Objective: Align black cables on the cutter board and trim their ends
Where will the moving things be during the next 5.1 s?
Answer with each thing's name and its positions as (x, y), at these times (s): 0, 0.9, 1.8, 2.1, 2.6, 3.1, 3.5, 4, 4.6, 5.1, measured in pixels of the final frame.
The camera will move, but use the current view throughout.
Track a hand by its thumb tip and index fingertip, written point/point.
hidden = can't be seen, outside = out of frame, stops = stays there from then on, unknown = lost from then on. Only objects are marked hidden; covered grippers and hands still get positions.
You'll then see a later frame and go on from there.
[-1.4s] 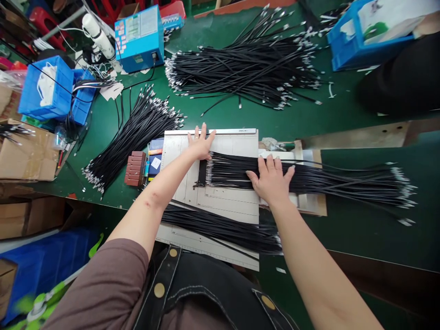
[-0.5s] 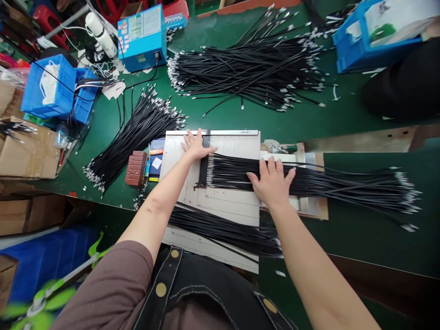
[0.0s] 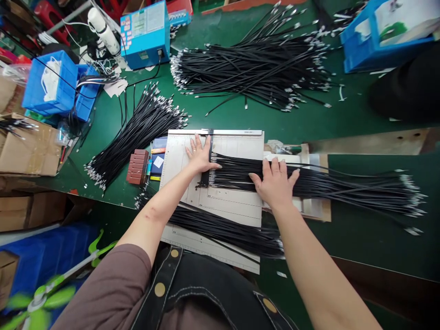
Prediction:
left hand: (218, 168)/(209, 136) (218, 168)/(207, 144) (215, 176)/(208, 145) (214, 176)/(201, 148) (216, 182)/(203, 156) (207, 177)/(197, 156) (212, 182)/(207, 158) (218, 185)/(207, 159) (201, 174)/(196, 157) (209, 175)/(205, 157)

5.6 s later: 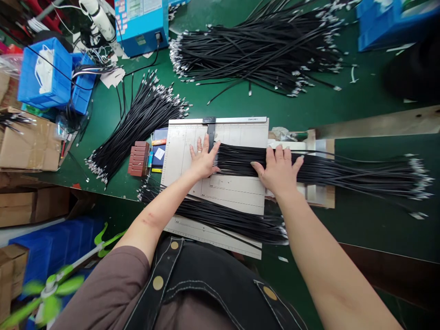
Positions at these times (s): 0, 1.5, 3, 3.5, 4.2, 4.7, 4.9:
black cable bundle: (319, 170) (321, 164) (320, 161) (347, 165) (422, 171) outside outside
left hand: (216, 170)/(219, 142) (242, 171)/(229, 144) (239, 166)/(229, 140) (287, 173)/(283, 134) (356, 184)/(353, 173) outside outside/(421, 142)

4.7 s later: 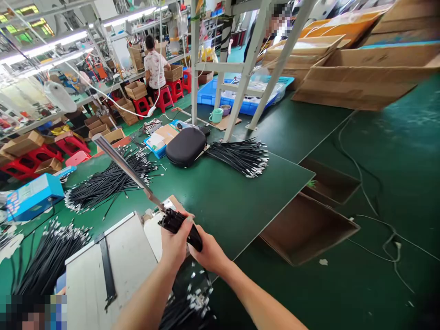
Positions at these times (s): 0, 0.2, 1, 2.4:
black cable bundle: (189, 234) (224, 197) (235, 165) hidden
black cable bundle: (180, 312) (174, 313) (148, 318) (168, 292)
left hand: (188, 218)/(184, 215) (172, 232)/(164, 214) outside/(153, 303) outside/(158, 321)
right hand: (192, 246)/(186, 229) (223, 202)/(219, 196) (216, 291)/(211, 264) (174, 317)/(170, 296)

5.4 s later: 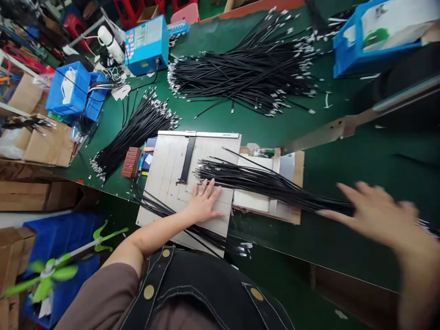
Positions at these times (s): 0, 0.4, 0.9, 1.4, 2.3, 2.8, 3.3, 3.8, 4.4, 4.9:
black cable bundle: (296, 192) (287, 190) (278, 189) (272, 186) (272, 183) (275, 184) (276, 184) (278, 184) (276, 184) (274, 185)
left hand: (221, 213)/(219, 187) (216, 211)/(210, 184) (205, 201)/(200, 177) (204, 198)/(198, 174) (200, 192)/(196, 168) (201, 184)/(199, 164) (197, 174)/(195, 159) (210, 170)/(206, 153) (209, 185)/(201, 163) (208, 182)/(201, 162)
right hand: (297, 198)/(308, 183) (215, 179)/(224, 164) (205, 180)/(214, 165) (201, 180)/(207, 167) (197, 174)/(201, 162) (200, 175)/(203, 162) (197, 170)/(201, 159) (223, 168)/(233, 158) (222, 172)/(231, 161) (217, 171)/(223, 161)

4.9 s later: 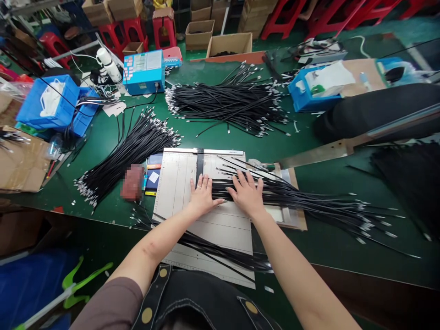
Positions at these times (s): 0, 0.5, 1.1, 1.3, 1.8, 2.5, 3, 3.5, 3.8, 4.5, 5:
left hand: (224, 199)/(211, 179) (229, 189)/(223, 170) (217, 184)/(210, 168) (222, 188)/(214, 172) (212, 175)/(205, 161) (205, 167)/(193, 150) (207, 185)/(196, 161) (209, 189)/(198, 161) (206, 189)/(198, 161) (200, 189)/(190, 170) (204, 190)/(194, 167)
right hand: (230, 187)/(232, 177) (226, 181)/(227, 170) (214, 175)/(213, 165) (228, 175)/(232, 166) (205, 178)/(205, 166) (243, 185)/(250, 174) stops

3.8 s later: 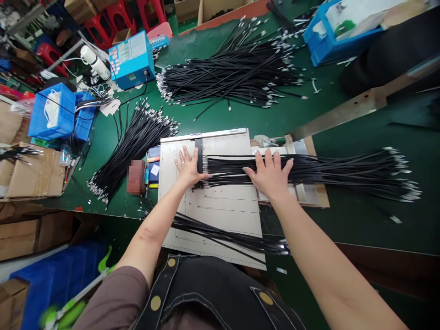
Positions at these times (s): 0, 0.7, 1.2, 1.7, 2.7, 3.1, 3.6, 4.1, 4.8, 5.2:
black cable bundle: (304, 170) (302, 169) (302, 169) (303, 169) (302, 170) (301, 169) (306, 169) (303, 168) (291, 166) (291, 164)
long metal cutter blade lever: (382, 94) (382, 94) (382, 94) (382, 94) (382, 94) (382, 94) (382, 94) (382, 94) (382, 94) outside
left hand: (208, 176)/(196, 148) (202, 176)/(189, 158) (205, 177)/(193, 155) (206, 179)/(191, 155) (210, 185)/(194, 161) (216, 183)/(200, 158) (197, 166)/(191, 153) (215, 166)/(210, 151) (226, 171)/(213, 153) (226, 170)/(212, 152)
right hand: (246, 166)/(257, 152) (246, 166)/(257, 153) (246, 166)/(256, 153) (246, 165)/(256, 152) (246, 165)/(256, 153) (244, 166)/(256, 153) (244, 165)/(256, 152) (243, 166)/(256, 152) (355, 126)/(387, 107) unknown

